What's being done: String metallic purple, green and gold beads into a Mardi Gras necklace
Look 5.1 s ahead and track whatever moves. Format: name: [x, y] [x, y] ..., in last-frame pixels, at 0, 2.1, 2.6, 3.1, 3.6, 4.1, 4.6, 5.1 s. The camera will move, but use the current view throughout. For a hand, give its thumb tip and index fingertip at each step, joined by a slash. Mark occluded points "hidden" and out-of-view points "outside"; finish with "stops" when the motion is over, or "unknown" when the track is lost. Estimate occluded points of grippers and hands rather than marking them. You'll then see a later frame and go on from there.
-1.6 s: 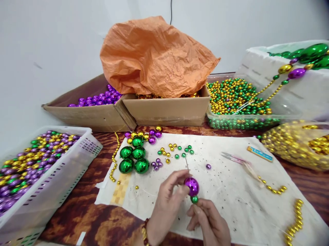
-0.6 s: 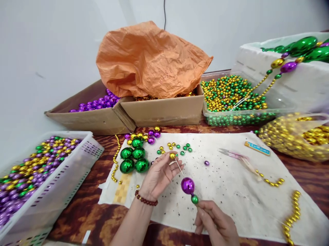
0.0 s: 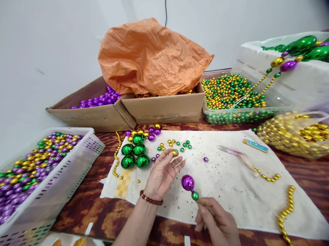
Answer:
long beading needle: [183, 172] hidden hidden hidden hidden [221, 162] [196, 193] [190, 192]
purple oval bead: [188, 182] hidden hidden hidden [111, 193] stops
small green bead: [195, 196] hidden hidden hidden [103, 201] stops
small gold bead: [175, 154] [117, 190] [118, 189] [120, 189] stops
large green oval bead: [127, 162] [127, 162] [127, 164] [139, 174] [208, 188] [207, 184] [179, 158] [179, 159]
gold bead strand: [116, 157] [108, 164] stops
left hand: [172, 154]/[173, 151] [121, 191]/[124, 187] [130, 170]/[124, 160] [140, 183]/[138, 166] [212, 197]/[207, 177] [204, 192]/[205, 175] [173, 158]/[173, 146] [171, 157]/[173, 147]

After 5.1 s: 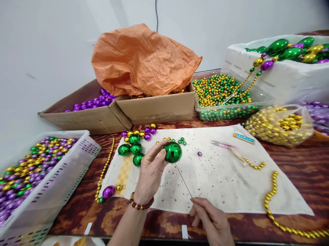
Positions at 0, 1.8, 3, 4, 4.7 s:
long beading needle: [185, 183] [186, 185] [188, 162] [182, 171] [181, 173]
large green oval bead: [172, 152] [179, 167] [195, 174] [192, 181] [191, 184]
left hand: [164, 151]/[166, 142] [167, 167]/[169, 154] [166, 143]/[167, 142] [166, 152]/[171, 148] [167, 154]/[170, 151]
right hand: [198, 205]/[191, 202] [191, 197]/[184, 195] [201, 188]/[198, 191] [203, 195]/[199, 202] [201, 198]/[198, 203]

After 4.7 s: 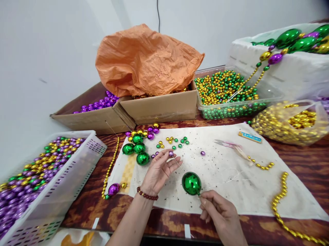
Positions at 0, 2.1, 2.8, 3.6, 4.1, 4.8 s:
long beading needle: [182, 172] [197, 161] [190, 172] [187, 175] [194, 158] [194, 165]
large green oval bead: [191, 183] [230, 190] stops
small light purple bead: [171, 154] [248, 201] stops
gold oval bead: hidden [157, 137] [173, 149] [176, 151] [196, 171] [198, 180]
left hand: [169, 153]/[172, 150] [155, 134]/[159, 129] [175, 152]/[173, 142] [177, 152]/[175, 144] [187, 159]/[191, 152] [185, 147]/[187, 142]
right hand: [202, 198]/[200, 203] [206, 184]/[198, 182] [202, 193]/[193, 189] [197, 194]/[189, 191] [200, 184]/[193, 184] [203, 192]/[197, 196]

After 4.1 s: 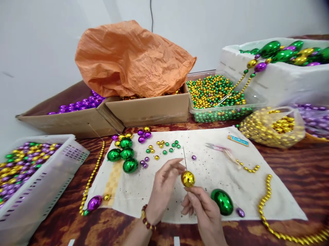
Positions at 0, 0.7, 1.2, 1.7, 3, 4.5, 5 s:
long beading needle: [186, 165] [186, 172] [180, 173] [173, 175] [170, 181] [185, 171] [183, 177]
gold oval bead: [188, 179] [191, 189] [184, 185] [178, 189] [180, 195] [183, 202] [183, 202]
small green bead: hidden hidden [168, 151] [162, 156] [175, 192] [180, 215] [180, 215]
left hand: [179, 167]/[182, 160] [176, 152]/[179, 147] [167, 150]/[171, 148] [160, 156]/[163, 151] [166, 168]/[168, 170] [170, 163]/[168, 153] [168, 166]/[168, 154]
right hand: [191, 195]/[185, 194] [194, 202]/[188, 207] [191, 201]/[185, 197] [189, 204]/[182, 199] [188, 198]/[183, 186] [190, 198]/[183, 195] [191, 203]/[183, 200]

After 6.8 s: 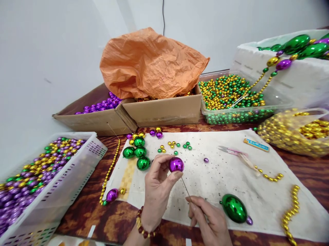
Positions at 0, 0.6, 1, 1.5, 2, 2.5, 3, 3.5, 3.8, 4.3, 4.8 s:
long beading needle: [186, 187] [181, 191] [181, 188] [182, 191] [186, 186] [194, 163] [195, 167] [181, 172] [179, 175] [179, 174] [189, 141]
purple oval bead: [176, 165] [172, 164] [169, 161] [171, 164] [179, 170] [196, 175] [197, 180] [187, 184] [187, 188] [185, 187] [188, 170]
small gold bead: hidden hidden hidden hidden hidden hidden hidden [168, 151] [167, 152] [169, 154] [189, 158]
left hand: [179, 171]/[173, 158] [177, 168]/[169, 158] [172, 163]/[166, 156] [176, 167]/[170, 159] [177, 169]/[180, 159] [171, 154]/[174, 151] [166, 153]/[168, 152] [165, 150]/[170, 147] [165, 151]/[168, 149] [167, 155]/[169, 148] [193, 153]/[199, 155]
right hand: [194, 206]/[186, 203] [190, 209]/[182, 205] [192, 210]/[185, 208] [191, 212]/[183, 210] [192, 204]/[185, 204] [199, 194]/[192, 188] [201, 196]/[194, 194] [195, 200]/[189, 199] [195, 205]/[188, 204] [194, 202]/[188, 200] [210, 172]/[209, 156]

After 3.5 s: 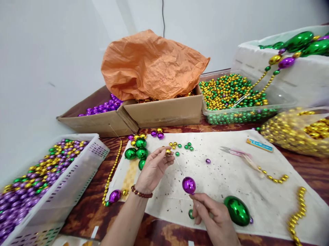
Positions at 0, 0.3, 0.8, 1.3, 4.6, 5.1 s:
long beading needle: [182, 173] [181, 176] [180, 175] [190, 142] hidden [215, 181]
purple oval bead: [189, 185] [188, 189] [187, 188] [189, 171] [160, 193] [160, 193]
small gold bead: [169, 152] [168, 153] [170, 155] [190, 159] [170, 193] [170, 193]
left hand: [166, 151]/[171, 148] [166, 153]/[169, 150] [168, 156]/[170, 150] [194, 154]/[200, 156] [140, 164]/[135, 165] [148, 167]/[142, 163]
right hand: [197, 202]/[191, 200] [196, 207]/[190, 205] [195, 204]/[190, 202] [211, 174]/[210, 157] [241, 198]/[234, 191] [226, 212]/[219, 204]

